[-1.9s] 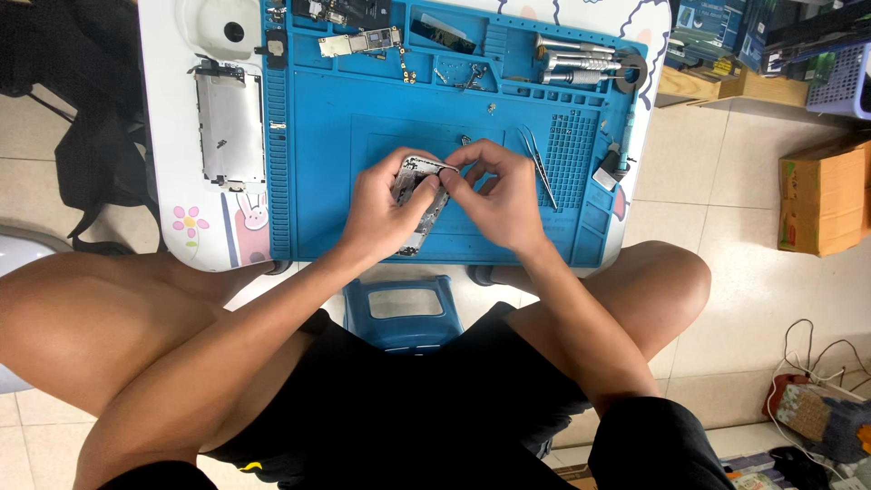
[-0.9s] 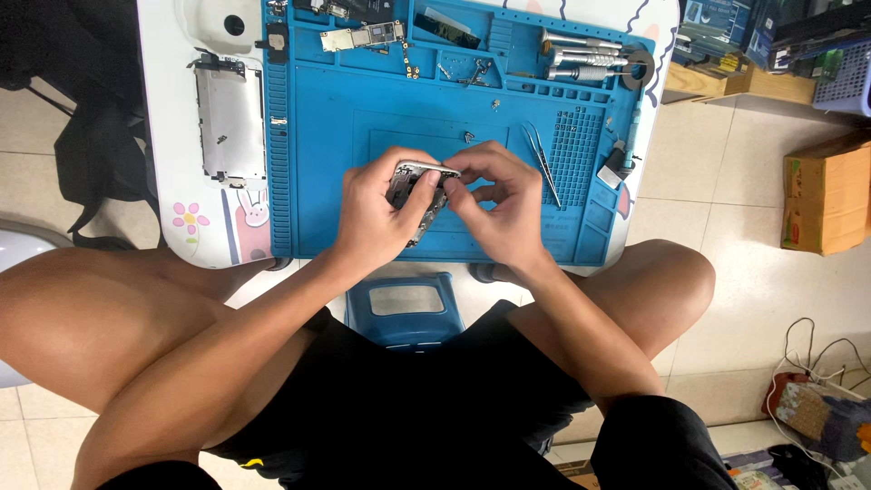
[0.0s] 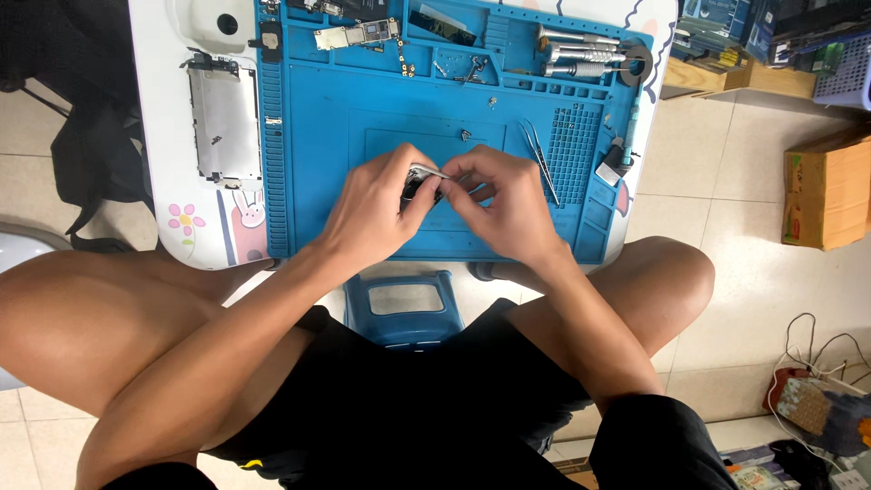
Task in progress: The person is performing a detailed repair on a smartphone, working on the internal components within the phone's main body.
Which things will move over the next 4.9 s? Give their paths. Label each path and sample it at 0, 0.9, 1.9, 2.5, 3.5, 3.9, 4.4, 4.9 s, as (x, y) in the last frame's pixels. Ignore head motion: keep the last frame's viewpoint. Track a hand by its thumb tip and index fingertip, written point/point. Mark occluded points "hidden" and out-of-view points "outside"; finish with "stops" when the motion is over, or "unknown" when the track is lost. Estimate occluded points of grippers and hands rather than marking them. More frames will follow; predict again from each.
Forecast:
silver phone housing: (419, 186) (418, 191) (418, 209) (414, 196) (411, 204) (423, 186) (431, 189) (431, 186)
left hand: (437, 175)/(432, 176) (431, 176)/(429, 180) (430, 173)/(431, 180) (435, 184)/(434, 190) (421, 170)/(421, 175) (399, 145)/(398, 149) (397, 153)/(397, 152) (414, 163)/(417, 132)
right hand: (446, 183)/(443, 174) (438, 187)/(440, 179) (445, 180)/(443, 172) (442, 187)/(441, 182) (441, 180)/(438, 156) (443, 171)/(441, 157) (451, 159)/(442, 150) (448, 158)/(433, 155)

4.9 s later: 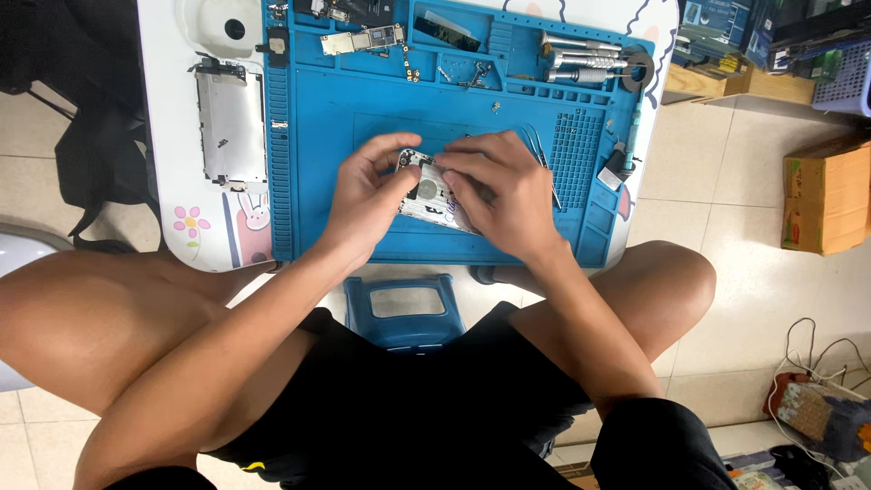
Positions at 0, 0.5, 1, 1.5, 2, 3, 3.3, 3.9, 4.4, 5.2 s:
silver phone housing: (435, 192) (435, 198) (447, 199) (448, 206) (449, 210) (448, 209) (449, 208) (447, 199) (445, 192) (439, 194)
tiny metal bracket: hidden hidden hidden hidden (468, 141) (467, 141) (478, 129) (488, 143) (474, 166) (456, 173)
left hand: (419, 169)/(422, 138) (419, 172)/(427, 145) (422, 166)/(426, 150) (429, 176)/(435, 159) (430, 180)/(437, 163) (436, 188)/(441, 166) (434, 186)/(442, 162) (429, 175)/(433, 146) (432, 165)/(431, 124) (427, 162)/(420, 140)
right hand: (453, 165)/(438, 162) (448, 174)/(434, 174) (484, 148)/(466, 138) (478, 139)/(476, 136) (471, 142)/(475, 144) (471, 140)/(475, 143) (488, 129)/(482, 133) (498, 137)/(487, 144) (477, 161)/(479, 165) (461, 173)/(454, 172)

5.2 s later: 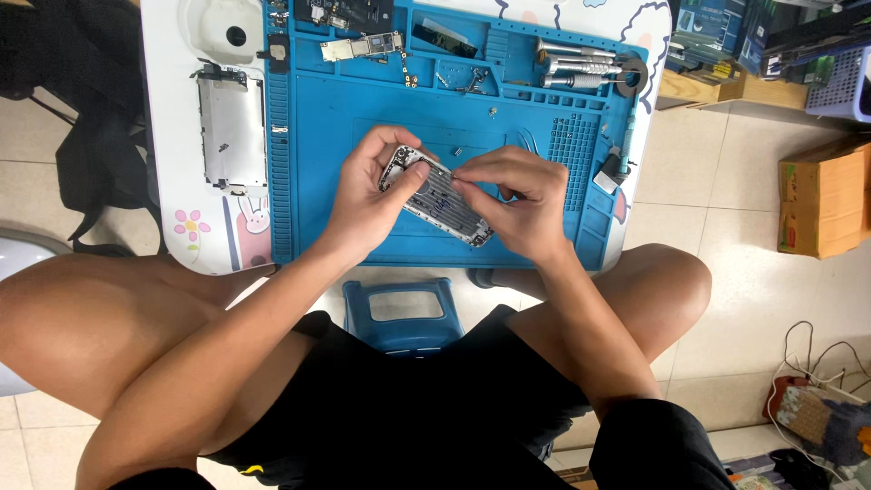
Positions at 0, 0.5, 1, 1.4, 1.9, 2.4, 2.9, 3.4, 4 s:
silver phone housing: (437, 196) (438, 197) (435, 197) (435, 197) (434, 197) (440, 188) (450, 154) (459, 158) (456, 158)
tiny metal bracket: (453, 176) (454, 173) (451, 174) (452, 170) (450, 170) (457, 157) hidden hidden hidden
left hand: (425, 165)/(417, 143) (430, 166)/(423, 146) (429, 168)/(422, 146) (426, 167)/(421, 146) (421, 168)/(420, 147) (410, 162)/(426, 125) (407, 154)/(417, 110) (419, 160)/(432, 126) (412, 163)/(423, 124)
right hand: (458, 176)/(451, 175) (460, 172)/(452, 173) (458, 172)/(452, 169) (456, 171)/(453, 162) (452, 169)/(444, 161) (465, 154)/(457, 148) (456, 169)/(446, 170) (445, 186)/(432, 189) (432, 187)/(416, 188)

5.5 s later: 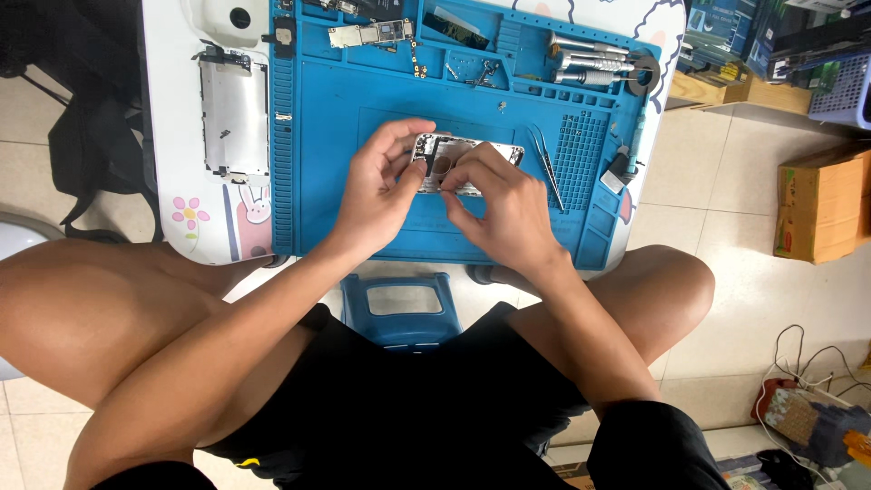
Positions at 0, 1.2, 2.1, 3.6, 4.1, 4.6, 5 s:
silver phone housing: (461, 162) (443, 188) (458, 190) (454, 198) (445, 199) stops
left hand: (419, 162)/(433, 121) (412, 167)/(437, 130) (442, 179)/(445, 149) (446, 171)/(438, 154) (434, 168)/(428, 149) (430, 175)/(431, 155) (434, 169)/(429, 155)
right hand: (448, 190)/(448, 192) (474, 145)/(466, 141) (460, 160)/(458, 161) (458, 170)/(455, 168) (460, 166)/(453, 161) (457, 175)/(451, 169) (456, 174)/(449, 170)

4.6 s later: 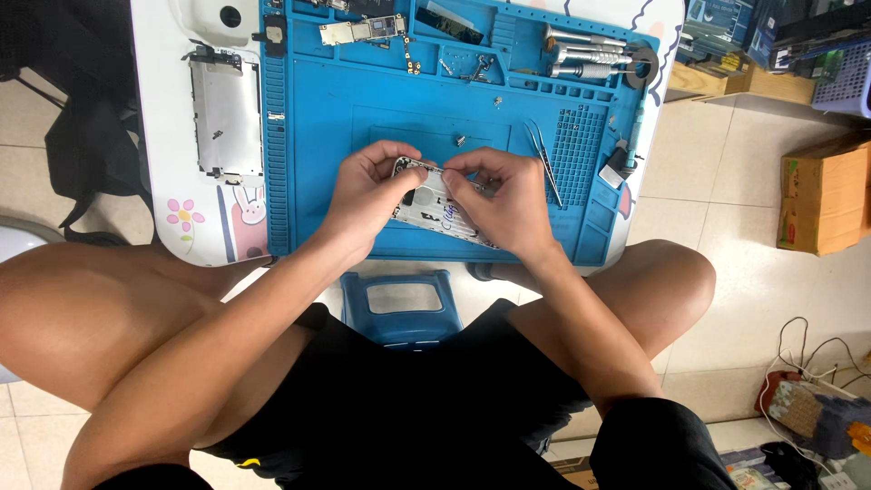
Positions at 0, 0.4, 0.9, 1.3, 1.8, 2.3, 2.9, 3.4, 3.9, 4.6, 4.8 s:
silver phone housing: (441, 201) (440, 201) (437, 196) (437, 195) (437, 194) (439, 195) (441, 195) (435, 201) (444, 188) (455, 212) (454, 213)
left hand: (425, 173)/(426, 153) (429, 167)/(424, 153) (427, 170)/(423, 147) (430, 169)/(424, 147) (434, 170)/(430, 141) (431, 173)/(426, 142) (416, 140)/(429, 135) (414, 161)/(434, 156) (428, 175)/(440, 146) (420, 192)/(441, 159) (420, 193)/(439, 159)
right hand: (452, 172)/(446, 167) (451, 171)/(444, 167) (451, 166)/(439, 156) (448, 169)/(435, 168) (450, 170)/(436, 173) (445, 167)/(442, 169) (453, 164)/(453, 169) (439, 183)/(440, 185) (440, 185)/(446, 180) (466, 140)/(462, 139) (466, 142)/(466, 141)

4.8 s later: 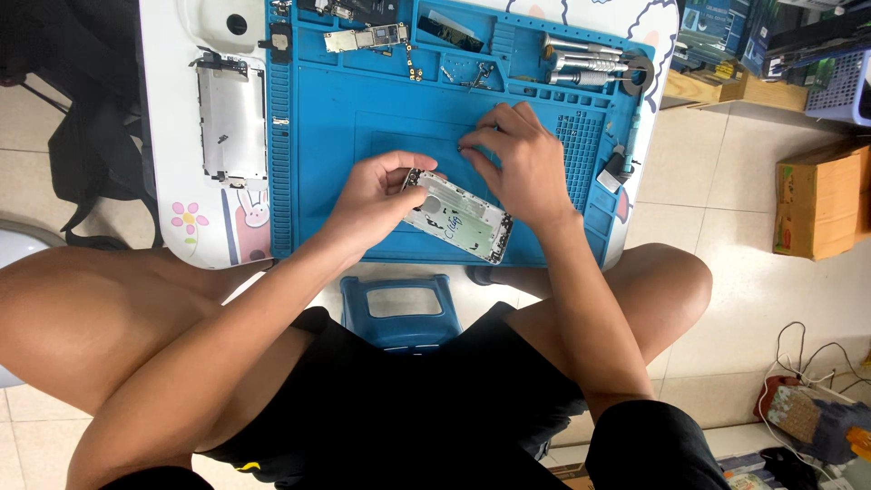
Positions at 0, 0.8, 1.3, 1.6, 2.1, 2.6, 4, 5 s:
silver phone housing: (455, 216) (454, 210) (454, 211) (455, 213) (455, 215) (455, 215) (436, 193) (442, 198)
small metal button piece: hidden (460, 147) (460, 150) (463, 148) (462, 153) (464, 151) (437, 165) hidden
left hand: (421, 197)/(440, 163) (421, 194)/(427, 164) (428, 193)/(436, 159) (423, 196)/(435, 163) (425, 200)/(436, 167) (426, 201)/(438, 166) (430, 183)/(434, 146) (436, 194)/(443, 159)
right hand: (466, 147)/(466, 146) (469, 145)/(461, 139) (469, 150)/(459, 143) (469, 150)/(464, 141) (474, 153)/(468, 149) (475, 154)/(474, 153) (443, 166)/(448, 169) (446, 165)/(455, 175)

